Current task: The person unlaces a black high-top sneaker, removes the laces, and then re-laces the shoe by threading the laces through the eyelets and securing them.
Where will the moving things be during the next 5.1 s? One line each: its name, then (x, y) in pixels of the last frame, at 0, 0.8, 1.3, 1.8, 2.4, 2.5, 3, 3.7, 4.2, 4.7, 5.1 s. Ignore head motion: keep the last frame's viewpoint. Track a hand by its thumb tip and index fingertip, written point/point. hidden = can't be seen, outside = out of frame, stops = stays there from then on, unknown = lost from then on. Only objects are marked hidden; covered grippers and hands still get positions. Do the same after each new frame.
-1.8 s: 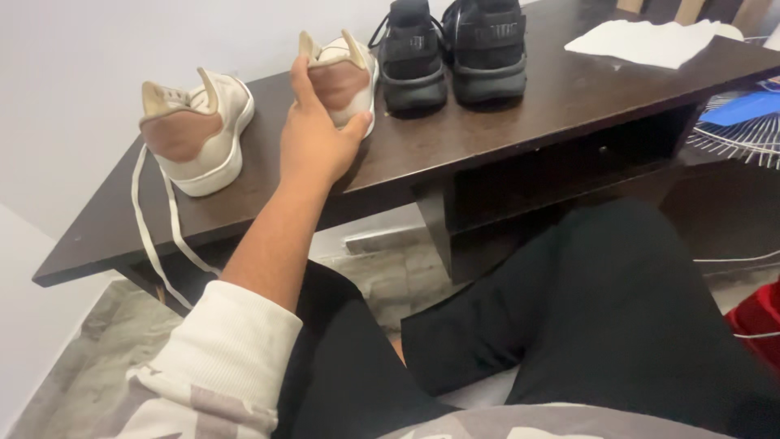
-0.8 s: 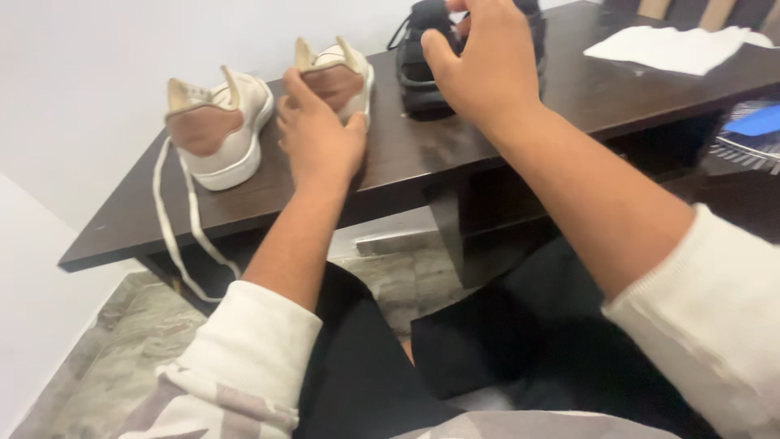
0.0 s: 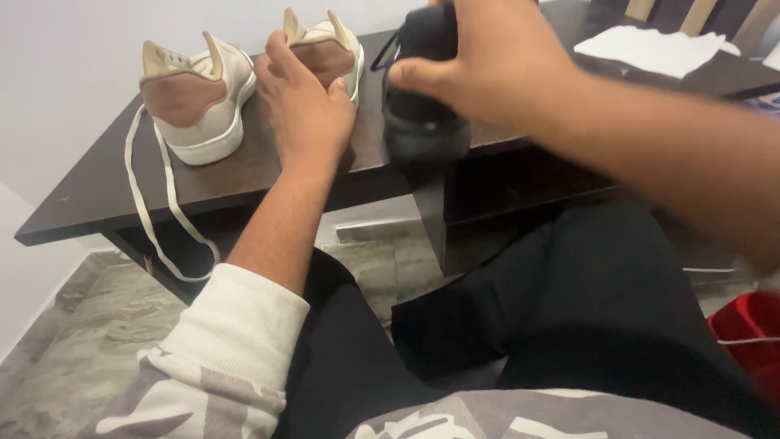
black high-top sneaker: (427, 98) (430, 105) (434, 84) (428, 80) (432, 89) (432, 89) (432, 95) (432, 92) (431, 92) (428, 90) (433, 84)
black shoelace: (384, 51) (425, 50) (425, 42) (426, 40) (433, 52) (433, 52) (437, 55) (445, 58) stops
left hand: (338, 78)/(275, 31) (412, 82)/(371, 48) (415, 92)/(376, 79) (414, 100)/(416, 73) (417, 102)/(423, 74) (420, 100)/(423, 76) (409, 89)/(414, 66) (402, 82)/(408, 55) stops
right hand: (401, 77)/(443, 31) (431, 148)/(442, 136) (461, 84)/(470, 89) (447, 84)/(456, 96) (460, 93)/(467, 108) (462, 97)/(469, 110) (481, 117)/(490, 127) (468, 168)/(473, 179) (459, 216)/(461, 223) (490, 178)/(474, 168) (473, 164)/(467, 184)

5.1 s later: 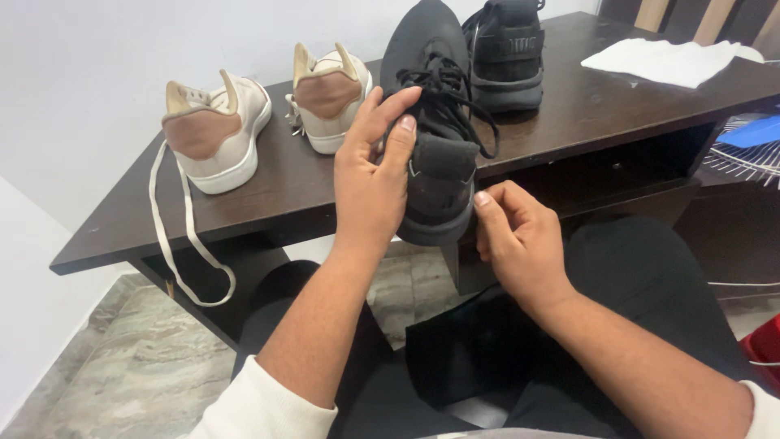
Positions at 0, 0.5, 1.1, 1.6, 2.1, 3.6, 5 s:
black high-top sneaker: (436, 123) (434, 126) (435, 126) (432, 128) (429, 139) (435, 134) (435, 133)
black shoelace: (448, 93) (449, 98) (450, 101) (446, 75) (407, 101) (430, 77) (431, 89)
right hand: (477, 196)/(472, 215) (475, 197)/(474, 220) (487, 199)/(486, 222) (588, 89)/(563, 135) (421, 74)/(420, 91) (701, 15)/(684, 18) (443, 118)/(473, 141)

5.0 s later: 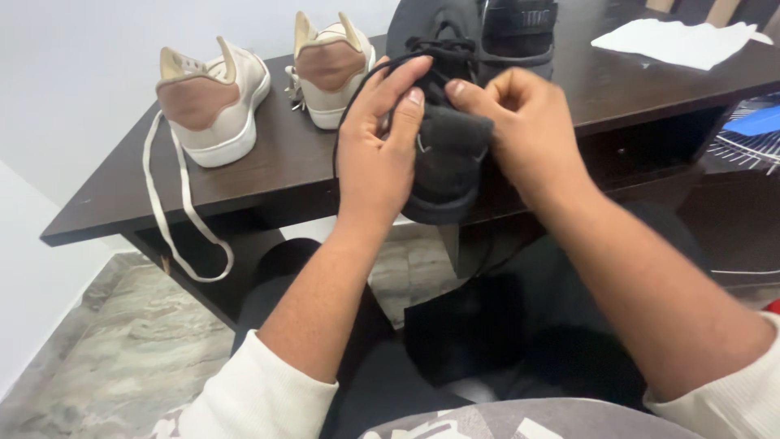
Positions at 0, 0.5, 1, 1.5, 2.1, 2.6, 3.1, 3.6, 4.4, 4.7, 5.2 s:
black high-top sneaker: (444, 104) (448, 86) (450, 91) (446, 94) (443, 96) (441, 102) (444, 100) (434, 110) (437, 122) (443, 99) (441, 93)
black shoelace: (441, 55) (448, 77) (456, 80) (453, 88) (469, 91) (457, 76) (446, 66) (416, 70) (407, 89) (417, 78) (418, 64)
left hand: (418, 94)/(428, 62) (429, 119)/(433, 91) (435, 120)/(432, 94) (423, 118)/(432, 91) (421, 116)/(428, 90) (416, 119)/(425, 85) (421, 107)/(417, 94) (325, 59)/(342, 110) (431, 92)/(382, 94) (427, 96)/(395, 99) (412, 99)/(403, 78)
right hand: (453, 88)/(483, 114) (459, 108)/(494, 101) (466, 119)/(495, 105) (506, 100)/(515, 114) (719, 70)/(703, 79) (717, 104)/(741, 108) (460, 107)/(492, 107) (459, 111)/(485, 122) (431, 66)/(442, 61) (438, 90)/(439, 71) (429, 101)/(432, 86)

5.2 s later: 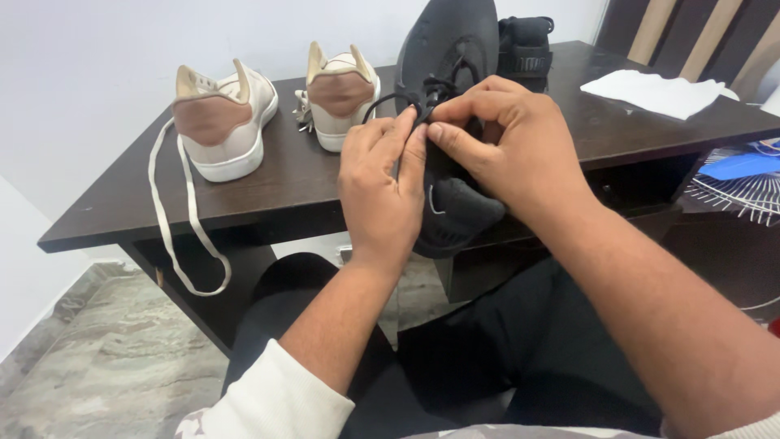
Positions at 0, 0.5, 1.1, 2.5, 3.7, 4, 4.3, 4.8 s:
black shoelace: (429, 100) (435, 97) (434, 101) (434, 99) (443, 102) (445, 103) (455, 100) (453, 106)
right hand: (437, 133)/(441, 120) (451, 127)/(459, 131) (452, 123)/(460, 114) (427, 133)/(454, 116) (445, 127)/(447, 134) (461, 114)/(462, 123) (482, 104)/(485, 110) (446, 154)/(458, 138)

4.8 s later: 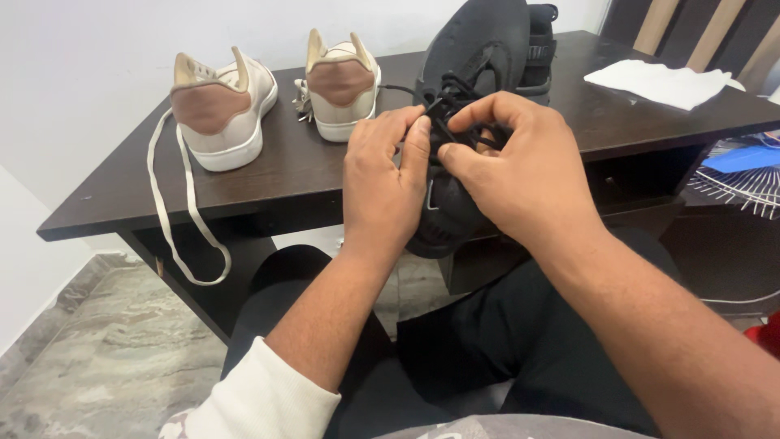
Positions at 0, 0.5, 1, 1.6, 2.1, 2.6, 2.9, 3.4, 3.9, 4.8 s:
black high-top sneaker: (456, 119) (458, 113) (456, 121) (456, 126) (459, 128) (458, 128) (458, 128) (457, 149) (469, 140) (473, 138)
black shoelace: (455, 98) (454, 96) (457, 101) (458, 97) (468, 97) (467, 98) (462, 95) (473, 102) (499, 96) (494, 91)
left hand: (426, 123)/(423, 115) (429, 121)/(425, 107) (422, 121)/(421, 111) (422, 119)/(421, 111) (420, 117)/(421, 109) (419, 117)/(418, 108) (420, 120)/(421, 111) (448, 66)/(422, 48) (496, 133)/(490, 119) (477, 121)/(476, 122)
right hand: (447, 148)/(459, 131) (451, 143)/(459, 124) (464, 140)/(470, 138) (504, 117)/(513, 126) (542, 107)/(555, 126) (571, 127)/(598, 110) (476, 146)/(496, 182) (488, 121)/(498, 153) (517, 134)/(487, 162) (510, 135)/(481, 162)

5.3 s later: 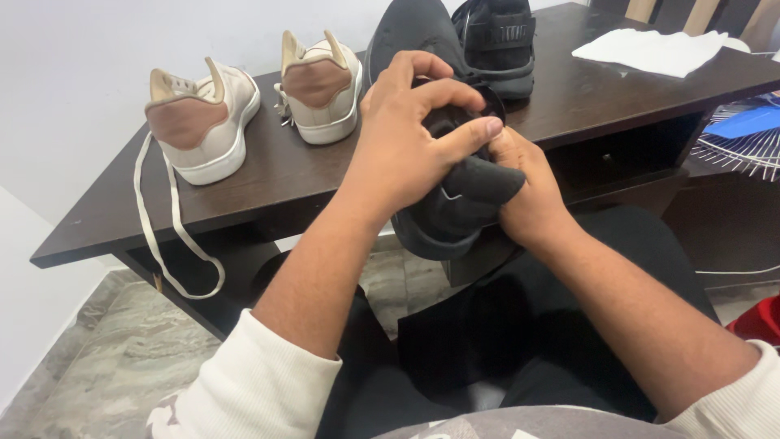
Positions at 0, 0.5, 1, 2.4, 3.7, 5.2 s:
black high-top sneaker: (448, 128) (450, 131) (453, 136) (456, 170) (446, 149) (438, 142)
black shoelace: (477, 85) (470, 87) (465, 97) (479, 118) hidden hidden
left hand: (488, 131)/(470, 117) (494, 137)/(473, 124) (451, 127)/(447, 127) (488, 102)/(484, 95) (430, 86)/(441, 79) (436, 93)/(428, 89)
right hand: (496, 128)/(467, 153) (495, 128)/(469, 154) (487, 129)/(468, 161) (483, 133)/(466, 159) (468, 100)/(462, 149) (453, 86)/(439, 122)

